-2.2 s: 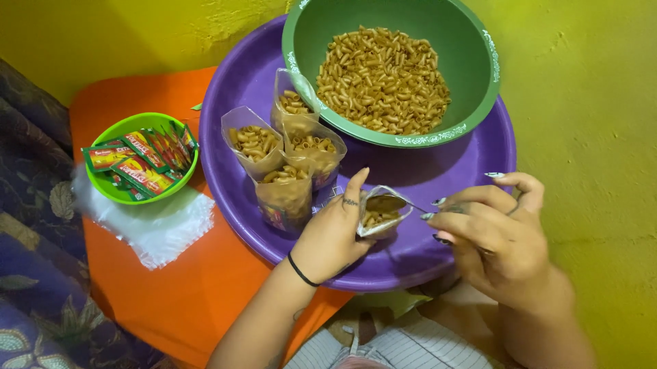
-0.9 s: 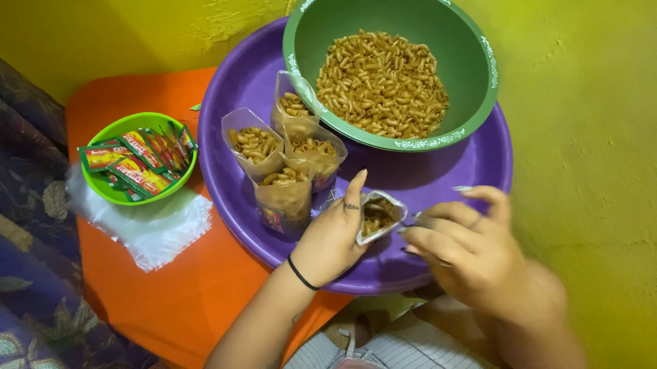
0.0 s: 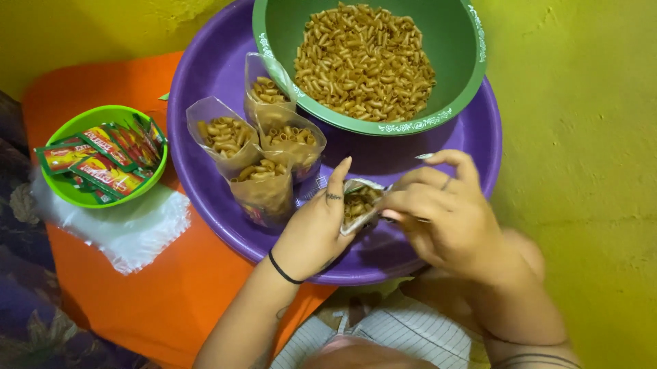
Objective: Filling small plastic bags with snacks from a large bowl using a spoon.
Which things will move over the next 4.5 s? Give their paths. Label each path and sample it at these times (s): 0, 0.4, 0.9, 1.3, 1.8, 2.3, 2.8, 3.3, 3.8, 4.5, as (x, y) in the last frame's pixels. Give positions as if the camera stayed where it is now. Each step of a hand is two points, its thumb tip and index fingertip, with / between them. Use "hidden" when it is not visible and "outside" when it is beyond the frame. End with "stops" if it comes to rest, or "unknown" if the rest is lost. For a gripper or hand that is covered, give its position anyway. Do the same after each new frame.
metal spoon: (384, 205) (397, 205) (383, 215) (389, 209) (368, 198) (370, 206) (378, 194) (384, 199) (401, 182) (384, 183)
left hand: (353, 225)/(342, 158) (353, 225)/(341, 158) (358, 236)/(343, 159) (354, 237)/(342, 158) (353, 235)/(340, 156) (349, 229)/(340, 153) (348, 238)/(345, 156) (358, 228)/(362, 167) (368, 225)/(346, 181) (344, 197)/(335, 162)
right hand: (390, 208)/(383, 203) (397, 225)/(398, 215) (383, 216)/(387, 213) (390, 216)/(390, 209) (370, 193)/(371, 190) (370, 208)/(367, 198) (378, 191)/(381, 186) (381, 198)/(383, 191) (399, 182)/(399, 179) (382, 182)/(378, 181)

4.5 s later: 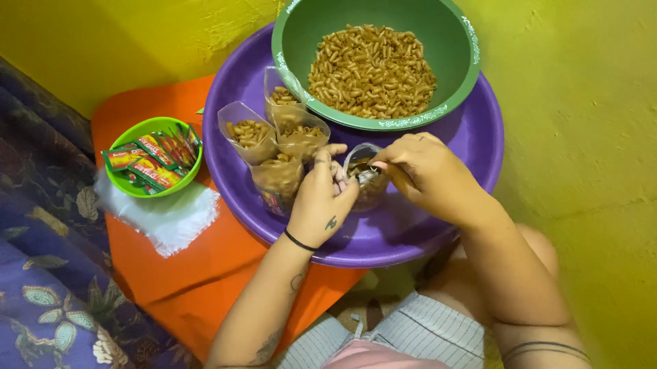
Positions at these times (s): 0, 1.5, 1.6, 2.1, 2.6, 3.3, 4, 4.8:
metal spoon: (382, 164) (425, 91) (428, 93) (414, 131) (430, 139) (389, 172) (376, 177) (374, 165)
small clear plastic snack bag: (365, 179) (365, 177) (365, 178) (364, 182) (364, 184) (363, 186) (366, 181) (363, 162)
left hand: (351, 182)/(343, 152) (349, 192)/(352, 174) (347, 190)/(351, 175) (346, 191)/(350, 174) (359, 195)/(351, 190) (365, 198)/(350, 174) (372, 210)/(350, 149) (376, 185)/(359, 150)
right hand: (381, 163)/(377, 162) (433, 75)/(424, 87) (433, 78)/(424, 89) (404, 128)/(401, 137) (433, 131)/(426, 136) (390, 175)/(385, 171) (388, 184)/(375, 176) (372, 162)/(371, 161)

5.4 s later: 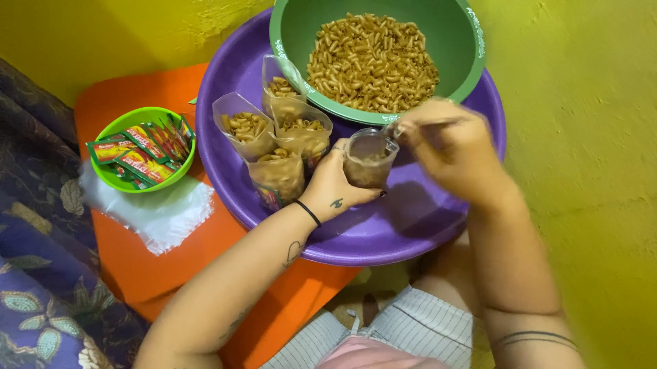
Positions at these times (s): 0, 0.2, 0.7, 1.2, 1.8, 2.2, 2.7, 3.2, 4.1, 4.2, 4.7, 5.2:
metal spoon: (402, 129) (431, 61) (416, 80) (438, 89) (393, 151) (397, 150) (401, 154) (393, 148) (396, 143) (398, 141) (393, 159) (406, 148)
left hand: (382, 185)/(364, 145) (377, 191)/(362, 143) (378, 195)/(367, 146) (378, 194)/(362, 146) (385, 196)/(369, 149) (382, 184)/(369, 146) (385, 201)/(369, 148) (381, 183)/(368, 147) (373, 186)/(364, 150) (378, 189)/(364, 152) (375, 196)/(362, 145) (376, 184)/(358, 141)
right hand: (398, 123)/(400, 128) (441, 60)/(436, 50) (423, 71)/(414, 77) (443, 76)/(436, 82) (397, 147)/(392, 148) (397, 147)/(392, 153) (403, 148)/(400, 147) (393, 143)/(388, 147) (402, 147)/(395, 143) (401, 141)/(397, 140) (395, 160)/(391, 153) (404, 151)/(395, 145)

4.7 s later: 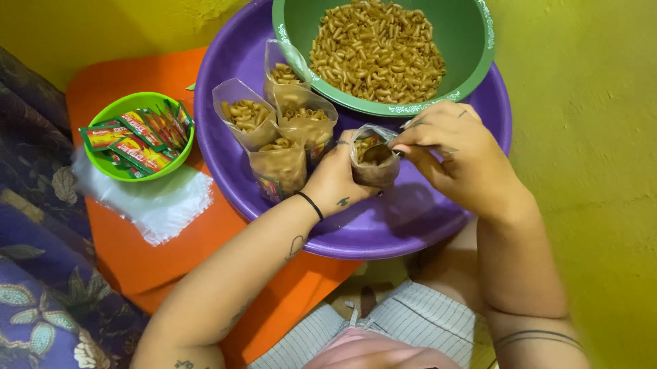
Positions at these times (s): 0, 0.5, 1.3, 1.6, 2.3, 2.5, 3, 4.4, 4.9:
metal spoon: (402, 151) (416, 139) (424, 70) (420, 80) (446, 76) (453, 86) (409, 138) (396, 154) (406, 126)
right hand: (403, 152)/(400, 144) (414, 142)/(406, 136) (427, 77)/(425, 71) (421, 76)/(416, 83) (457, 62)/(449, 70) (460, 76)/(450, 81) (416, 145)/(407, 140) (396, 149)/(400, 150) (410, 126)/(407, 140)

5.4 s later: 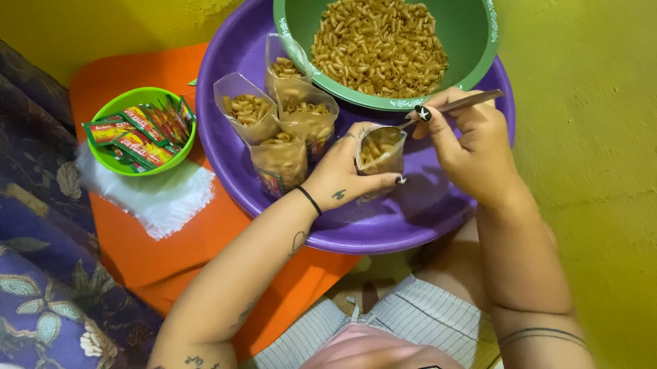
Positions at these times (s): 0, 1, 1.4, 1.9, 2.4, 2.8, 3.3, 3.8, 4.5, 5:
metal spoon: (426, 114) (399, 151) (409, 134) (433, 120) (392, 160) (410, 130) (436, 120) (400, 154) (413, 125) (422, 134)
left hand: (395, 180)/(380, 131) (376, 181)/(374, 134) (380, 188)/(372, 133) (383, 178)/(368, 127) (368, 185)/(366, 127) (367, 184)/(372, 130) (367, 178)/(379, 132) (378, 184)/(370, 128) (368, 173)/(364, 112) (380, 191)/(362, 116)
right hand: (426, 116)/(420, 113) (402, 148)/(403, 150) (417, 142)/(409, 143) (437, 121)/(431, 115) (405, 168)/(394, 152) (409, 128)/(408, 135) (436, 121)/(433, 117) (405, 160)/(396, 151) (409, 125)/(408, 131) (421, 133)/(417, 132)

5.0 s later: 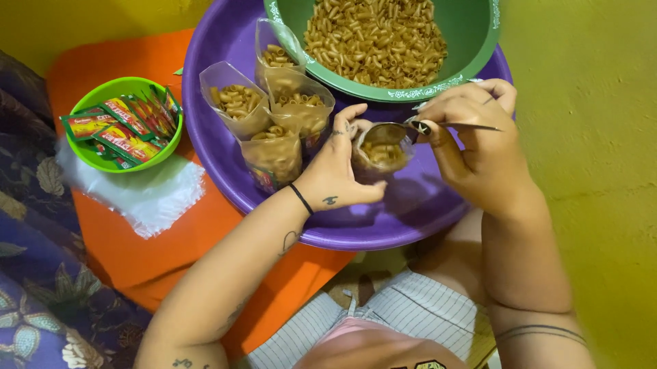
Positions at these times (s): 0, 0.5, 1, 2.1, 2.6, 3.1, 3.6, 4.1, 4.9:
metal spoon: (426, 125) (395, 144) (484, 96) (411, 121) (427, 95) (410, 108) (418, 118) (509, 69) (485, 62)
small clear plastic snack bag: (381, 153) (375, 152) (378, 149) (381, 151) (390, 135) (389, 146) (391, 144) (411, 146) (423, 138)
left hand: (381, 185)/(361, 106) (377, 178)/(362, 114) (377, 175)/(362, 113) (349, 142)/(354, 112) (377, 161)/(373, 124) (370, 132)/(370, 125) (378, 114)/(365, 103) (396, 125)/(388, 101) (401, 162)/(396, 146)
right hand: (424, 124)/(421, 123) (401, 149)/(388, 142) (482, 82)/(480, 80) (421, 130)/(428, 130) (434, 111)/(429, 86) (422, 146)/(414, 106) (419, 137)/(412, 128) (503, 59)/(488, 70) (492, 57)/(490, 54)

